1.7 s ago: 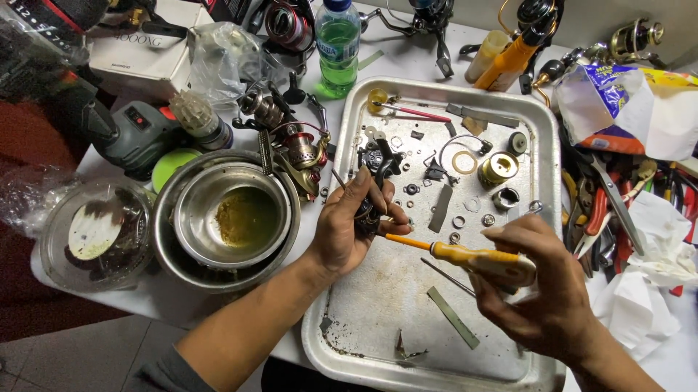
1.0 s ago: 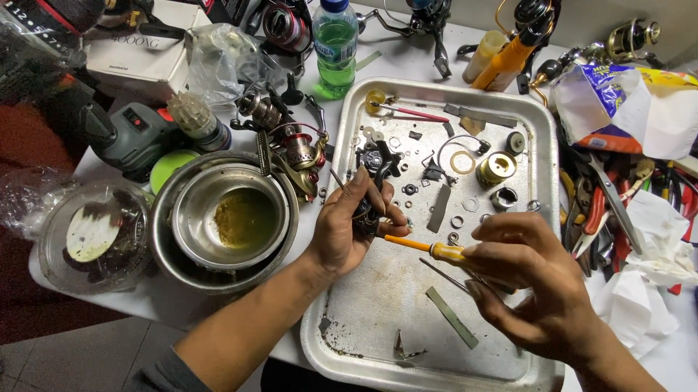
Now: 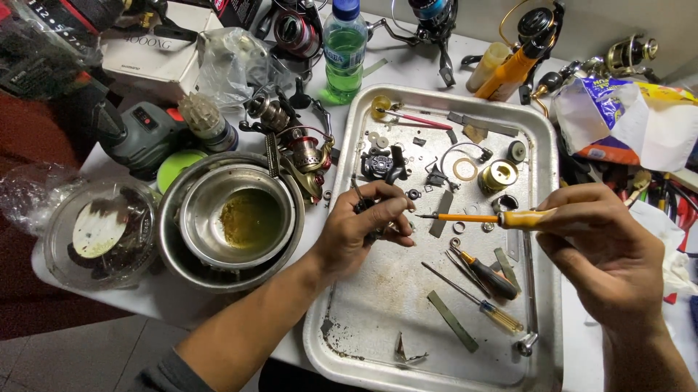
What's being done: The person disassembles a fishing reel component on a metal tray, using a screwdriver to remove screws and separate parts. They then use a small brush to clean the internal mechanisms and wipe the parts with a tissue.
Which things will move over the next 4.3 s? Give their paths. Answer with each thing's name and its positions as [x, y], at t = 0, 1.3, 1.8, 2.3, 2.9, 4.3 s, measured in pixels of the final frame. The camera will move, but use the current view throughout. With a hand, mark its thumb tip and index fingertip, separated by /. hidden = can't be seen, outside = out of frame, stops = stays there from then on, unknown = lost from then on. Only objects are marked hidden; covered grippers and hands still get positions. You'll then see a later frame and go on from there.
orange-handled screwdriver: [508, 220] [459, 267] [549, 234] [528, 231] [589, 220] [458, 275]
black fishing reel body: [373, 221] [401, 232] [395, 224] [393, 224] [398, 230] [387, 230]
L-shaped metal socket wrench: [529, 285] [529, 285] [529, 285] [543, 286] [599, 283] [603, 249]
left hand: [399, 206]/[408, 203] [435, 249]/[428, 254] [429, 235]/[421, 235] [426, 232]/[417, 233] [409, 209]/[418, 217] [378, 192]/[417, 216]
right hand: [544, 240]/[551, 225] [444, 270]/[443, 255] [552, 252]/[570, 261] [527, 251]/[549, 250] [583, 237]/[599, 240] [471, 297]/[460, 266]

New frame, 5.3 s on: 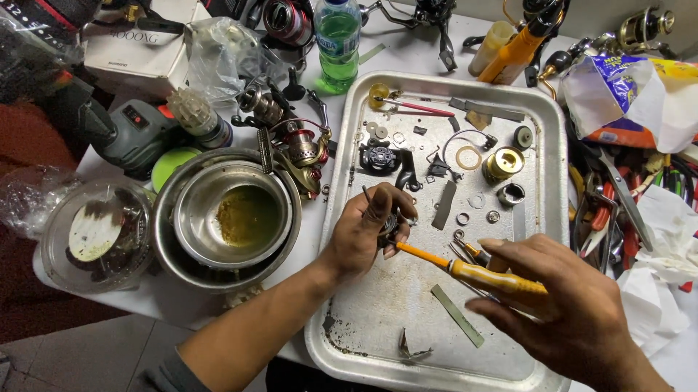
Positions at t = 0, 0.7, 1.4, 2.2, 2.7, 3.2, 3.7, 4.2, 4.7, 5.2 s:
orange-handled screwdriver: [464, 270] [466, 255] [466, 247] [505, 219] [491, 227] [456, 276] [553, 235] [553, 229] [475, 270] [476, 271]
black fishing reel body: [387, 226] [385, 221] [382, 221] [383, 217] [401, 236] [408, 239] [398, 236] [393, 234] [384, 229] [392, 236]
left hand: [382, 194]/[410, 215] [366, 185]/[405, 209] [359, 180]/[401, 207] [409, 213]/[408, 216] [435, 252]/[432, 247] [440, 254]/[437, 259] [420, 215]/[427, 232] [397, 201]/[427, 220] [368, 203]/[420, 211] [372, 235]/[426, 220]
right hand: [468, 308]/[492, 245] [511, 268]/[499, 224] [503, 264]/[496, 266] [549, 239]/[554, 228] [487, 276]/[465, 255] [458, 274]/[448, 259] [563, 253]/[580, 260] [568, 256]/[567, 234] [489, 300]/[472, 259] [491, 298]/[475, 263]

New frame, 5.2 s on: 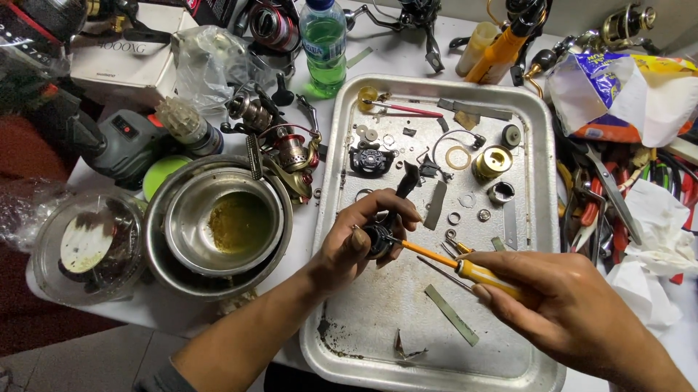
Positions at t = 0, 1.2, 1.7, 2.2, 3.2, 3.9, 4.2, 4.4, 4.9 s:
orange-handled screwdriver: [465, 269] [466, 268] [462, 269] [460, 273] [457, 249] [465, 246] [467, 244] [467, 244] [474, 245]
black fishing reel body: [378, 237] [374, 238] [374, 235] [369, 238] [366, 225] [367, 231] [365, 232] stops
left hand: [357, 236]/[412, 220] [337, 250]/[413, 220] [344, 242]/[412, 217] [351, 274]/[408, 218] [399, 235]/[392, 227] [409, 240]/[387, 236] [409, 241]/[388, 236] [408, 240]/[386, 236] [411, 247]/[390, 239]
right hand: [480, 296]/[464, 261] [482, 294]/[467, 263] [475, 298]/[459, 258] [476, 281]/[453, 290] [539, 245]/[501, 217] [540, 269]/[517, 206] [510, 274]/[525, 207] [519, 249]/[514, 210] [510, 274]/[535, 205]

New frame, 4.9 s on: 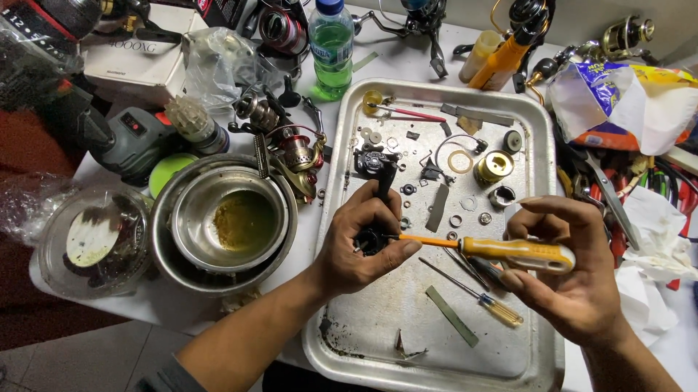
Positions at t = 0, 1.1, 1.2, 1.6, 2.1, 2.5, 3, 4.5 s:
orange-handled screwdriver: [476, 246] [471, 242] [470, 241] [469, 239] [472, 236] [475, 235] [489, 224] [487, 283]
black fishing reel body: [372, 235] [370, 232] [369, 230] [372, 227] [372, 225] [374, 230] [371, 225] [404, 260]
left hand: [415, 246]/[394, 239] [411, 242]/[394, 232] [410, 240]/[392, 233] [410, 235]/[394, 229] [411, 236]/[396, 224] [413, 244]/[403, 218] [368, 249]/[396, 212] [434, 284]/[438, 280]
right hand: [511, 274]/[535, 208] [516, 264]/[532, 208] [540, 244]/[517, 204] [535, 236]/[505, 209] [515, 257]/[533, 200] [515, 256]/[524, 227] [529, 250]/[544, 221] [465, 288]/[466, 276]

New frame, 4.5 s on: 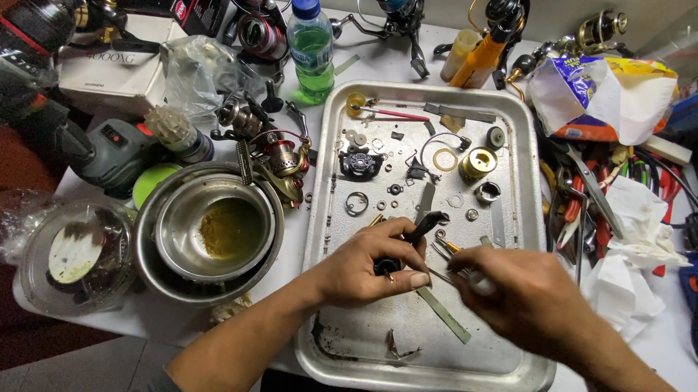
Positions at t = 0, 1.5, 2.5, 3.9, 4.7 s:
orange-handled screwdriver: [476, 279] [421, 259] hidden [420, 280] [376, 306]
black fishing reel body: [393, 259] [403, 244] [397, 237] [362, 202] [368, 199]
left hand: [422, 282]/[427, 277] [401, 230]/[420, 184] [394, 253]/[409, 186] [338, 176]/[374, 167] [346, 187]/[377, 171]
right hand: [455, 285]/[455, 272] [390, 265]/[403, 231] [388, 257]/[400, 223] [411, 249]/[419, 241] [398, 290]/[425, 274]

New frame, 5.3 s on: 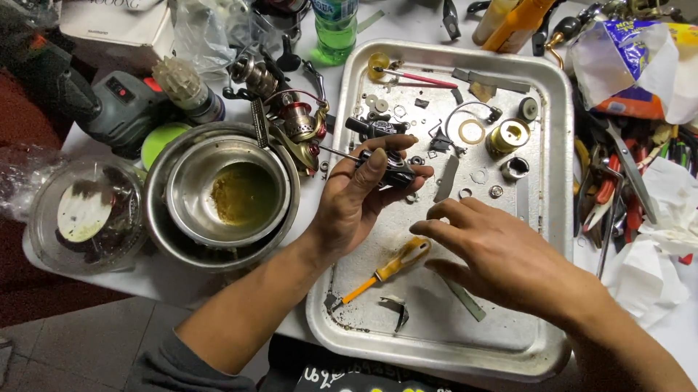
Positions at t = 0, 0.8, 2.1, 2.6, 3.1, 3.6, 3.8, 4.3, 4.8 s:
black fishing reel body: [393, 172] [399, 178] [399, 173] [404, 173] [412, 181] [417, 185] [420, 189] [423, 196] [420, 204]
thin screwdriver with clear yellowish handle: hidden [479, 265] [463, 228] [465, 229] [462, 239] [464, 238] [468, 244] [467, 245] [518, 227]
left hand: [382, 156]/[410, 143] [379, 155]/[419, 149] [376, 153]/[403, 155] [374, 161]/[409, 153] [400, 181]/[419, 164] [407, 185]/[428, 168] [411, 189]/[432, 172] [413, 198]/[440, 174] [418, 224]/[431, 140]
right hand: [433, 264]/[416, 227] [488, 280]/[505, 271] [479, 247]/[465, 230] [470, 251]/[464, 226] [468, 254]/[456, 230] [474, 260]/[460, 233] [478, 254]/[457, 246] [469, 257]/[456, 237] [529, 239]/[517, 228]

